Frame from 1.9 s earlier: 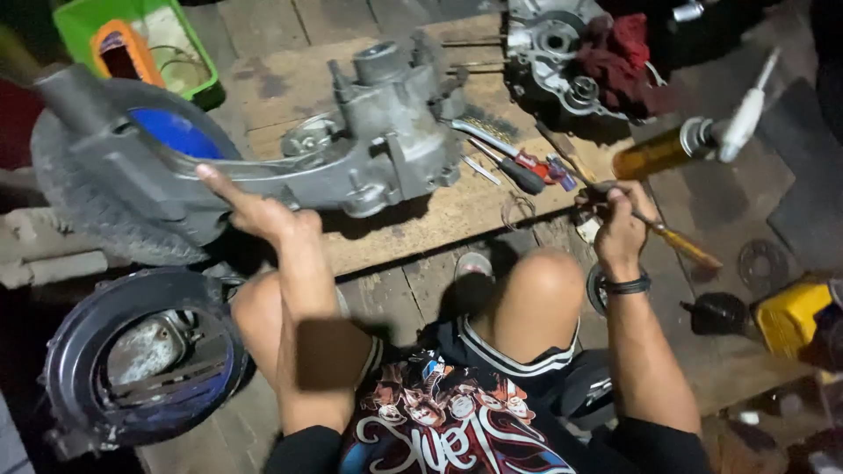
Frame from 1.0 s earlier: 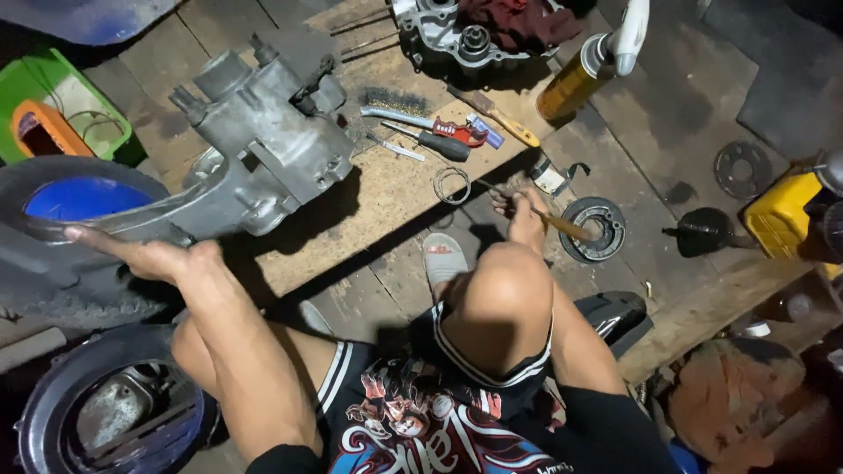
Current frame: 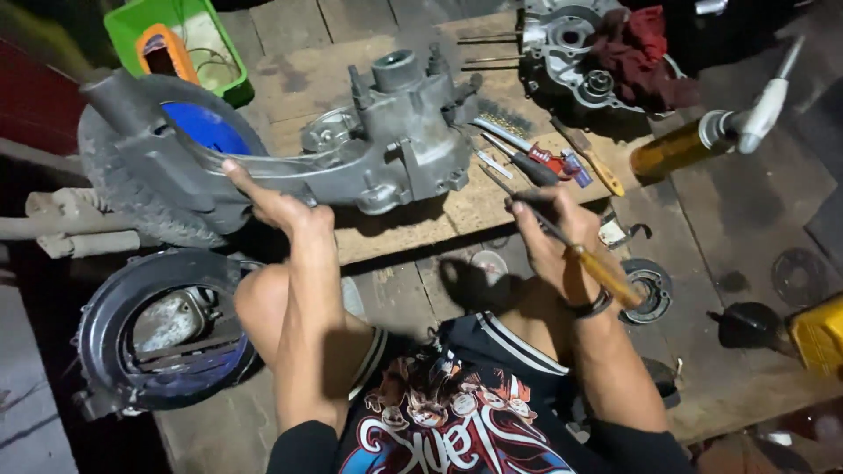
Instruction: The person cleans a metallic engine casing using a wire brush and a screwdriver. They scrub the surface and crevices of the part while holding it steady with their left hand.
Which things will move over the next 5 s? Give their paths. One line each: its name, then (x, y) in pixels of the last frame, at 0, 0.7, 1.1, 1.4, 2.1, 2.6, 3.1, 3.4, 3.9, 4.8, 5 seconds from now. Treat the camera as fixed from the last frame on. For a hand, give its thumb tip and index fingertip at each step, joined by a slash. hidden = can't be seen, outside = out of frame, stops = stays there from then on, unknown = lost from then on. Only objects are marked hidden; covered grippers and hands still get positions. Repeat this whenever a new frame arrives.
long screwdriver with amber handle: (564, 238) (541, 256) (533, 266) (520, 270) (531, 266) (531, 265) (535, 263) (532, 262) (523, 265) (524, 268) (530, 265)
left hand: (228, 141)/(257, 170) (237, 171)/(265, 189) (242, 177)/(268, 193) (241, 173)/(266, 194) (246, 182)/(271, 195) (249, 182)/(272, 199) (244, 178)/(270, 196) (248, 183)/(273, 205) (245, 179)/(272, 191) (239, 174)/(272, 193) (239, 175)/(271, 192)
right hand: (515, 204)/(522, 195) (502, 226)/(507, 226) (493, 240)/(497, 240) (480, 239)/(489, 247) (492, 237)/(492, 241) (493, 233)/(494, 234) (494, 232)/(496, 234) (493, 229)/(493, 232) (484, 237)/(487, 241) (491, 239)/(493, 241) (494, 237)/(494, 237)

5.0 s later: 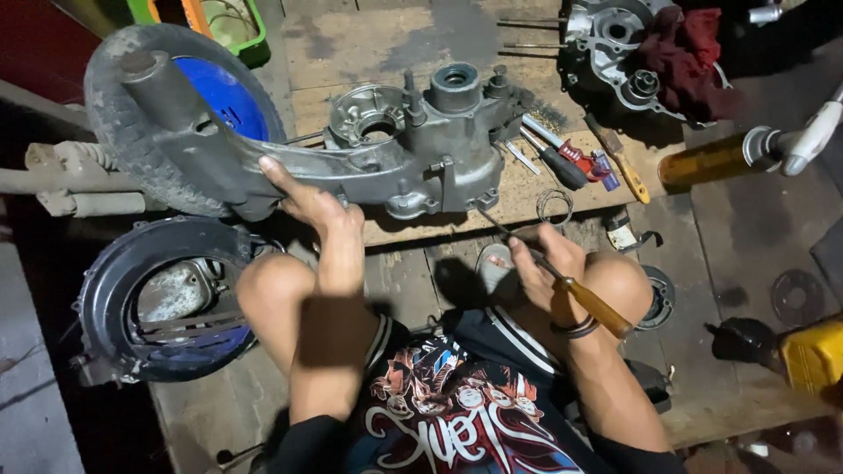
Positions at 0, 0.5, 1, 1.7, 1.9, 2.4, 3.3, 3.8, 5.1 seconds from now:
long screwdriver with amber handle: (553, 271) (568, 261) (515, 248) (528, 211) (529, 214) (530, 211) stops
left hand: (269, 152)/(293, 171) (262, 127)/(295, 156) (265, 136)/(303, 162) (265, 147)/(295, 168) (266, 144)/(297, 166) stops
right hand: (519, 239)/(519, 239) (538, 221)/(542, 224) (475, 216)/(475, 218) (478, 202)/(483, 203) stops

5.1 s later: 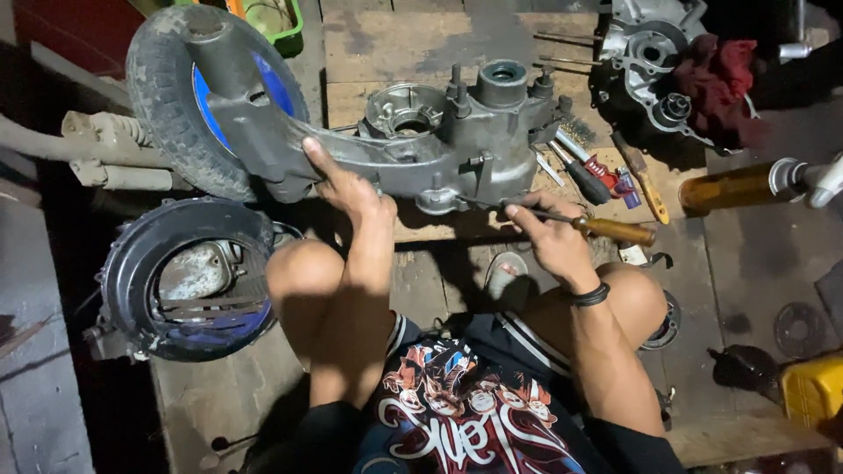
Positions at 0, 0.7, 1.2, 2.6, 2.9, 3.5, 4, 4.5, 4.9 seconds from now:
grey metal engine casing with attached wheel: (404, 167) (403, 170) (404, 168) (397, 137) (394, 126) (398, 123) (397, 116) (398, 113) (400, 109)
long screwdriver with amber handle: (557, 217) (560, 213) (562, 209) (608, 271) (566, 316) (542, 291) (706, 240) (626, 104) (635, 100)
left hand: (313, 127)/(338, 154) (308, 123)/(331, 154) (313, 130)/(337, 161) (297, 79)/(316, 127) (302, 68)/(324, 107) (300, 72)/(326, 110) (309, 45)/(327, 87) (301, 39)/(321, 83) (314, 21)/(323, 77)
right hand: (509, 209)/(512, 209) (511, 206)/(513, 202) (512, 198)/(516, 195) (591, 234)/(588, 232) (557, 274)/(554, 278) (533, 258)/(530, 265) (671, 164)/(661, 144) (589, 73)/(584, 72) (600, 70)/(594, 72)

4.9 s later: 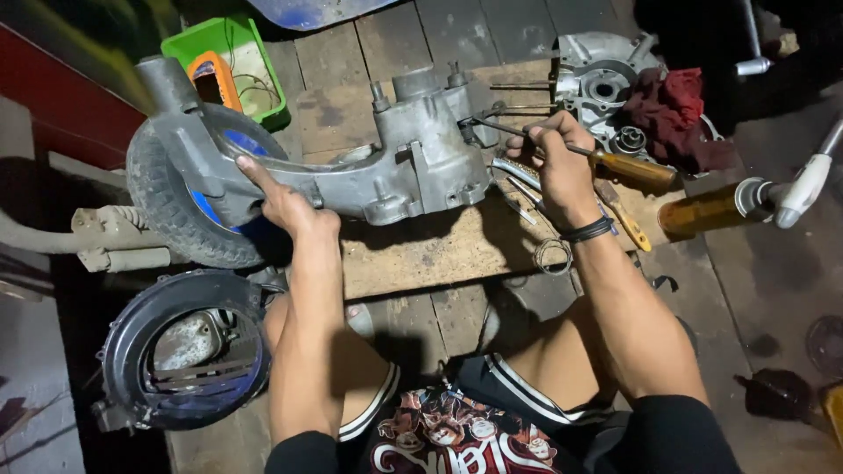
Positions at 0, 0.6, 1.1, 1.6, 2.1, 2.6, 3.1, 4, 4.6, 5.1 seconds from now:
long screwdriver with amber handle: (573, 149) (556, 169) (531, 186) (543, 126) (517, 110) (515, 116) (513, 118) (497, 117) (501, 111) (496, 107)
right hand: (535, 126)/(530, 128) (516, 148)/(515, 147) (506, 163)/(511, 165) (527, 116)/(515, 113) (490, 121)/(504, 120) (493, 118)/(503, 115) (493, 124)/(500, 115) (467, 129)/(489, 128) (467, 127)/(480, 126) (472, 130)/(476, 119)

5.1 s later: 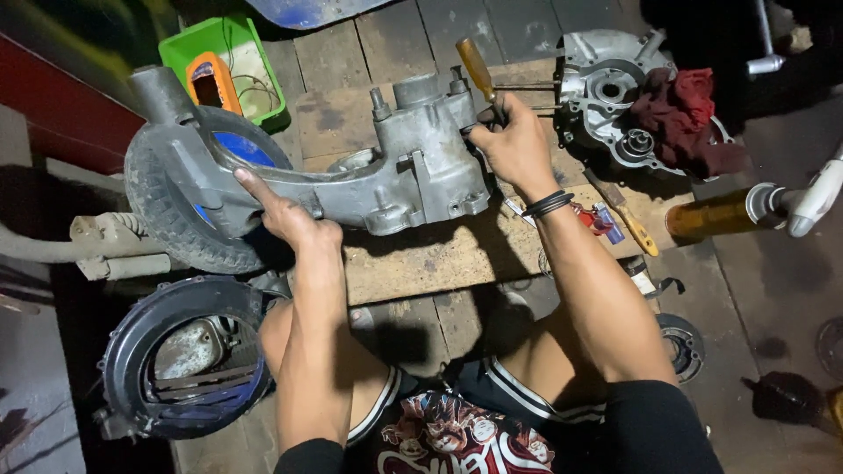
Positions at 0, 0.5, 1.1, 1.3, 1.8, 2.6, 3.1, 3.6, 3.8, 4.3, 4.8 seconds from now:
long screwdriver with amber handle: (498, 112) (509, 122) (509, 119) (526, 117) (541, 108) (543, 112) (540, 119) (524, 122) (525, 122) (533, 122) (523, 123)
right hand: (473, 136)/(478, 125) (475, 135)/(486, 132) (483, 124)/(493, 129) (496, 114)/(510, 126) (523, 105)/(528, 109) (527, 100)/(526, 115) (525, 112)/(522, 120) (488, 141)/(505, 130) (488, 136)/(506, 127) (501, 126)/(526, 131) (502, 133)/(519, 136)

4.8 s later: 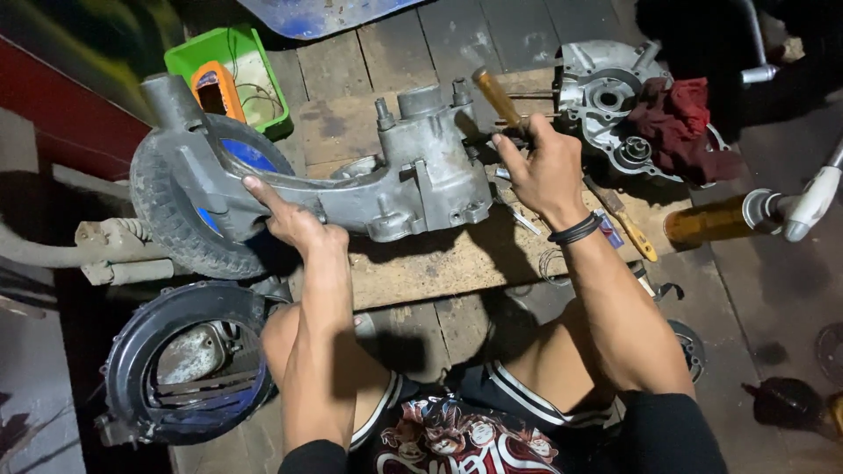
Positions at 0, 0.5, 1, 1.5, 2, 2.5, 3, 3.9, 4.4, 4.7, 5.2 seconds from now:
long screwdriver with amber handle: (522, 130) (553, 117) (601, 112) (586, 119) (583, 123) (585, 117) (592, 121) (582, 120) (585, 125) (566, 150) (566, 163)
left hand: (253, 155)/(280, 186) (251, 149)/(280, 183) (248, 176)/(266, 205) (251, 155)/(275, 186) (252, 145)/(274, 184) (252, 154)/(275, 188) (253, 158)/(277, 188) (252, 142)/(274, 176) (253, 145)/(278, 178) stops
right hand: (500, 139)/(517, 142) (521, 123)/(538, 123) (600, 103)/(585, 112) (592, 105)/(571, 102) (593, 107)/(577, 107) (595, 101)/(579, 103) (604, 104)/(586, 104) (590, 104)/(574, 104) (581, 114)/(571, 116) (536, 137)/(538, 142) (535, 151)/(531, 154)

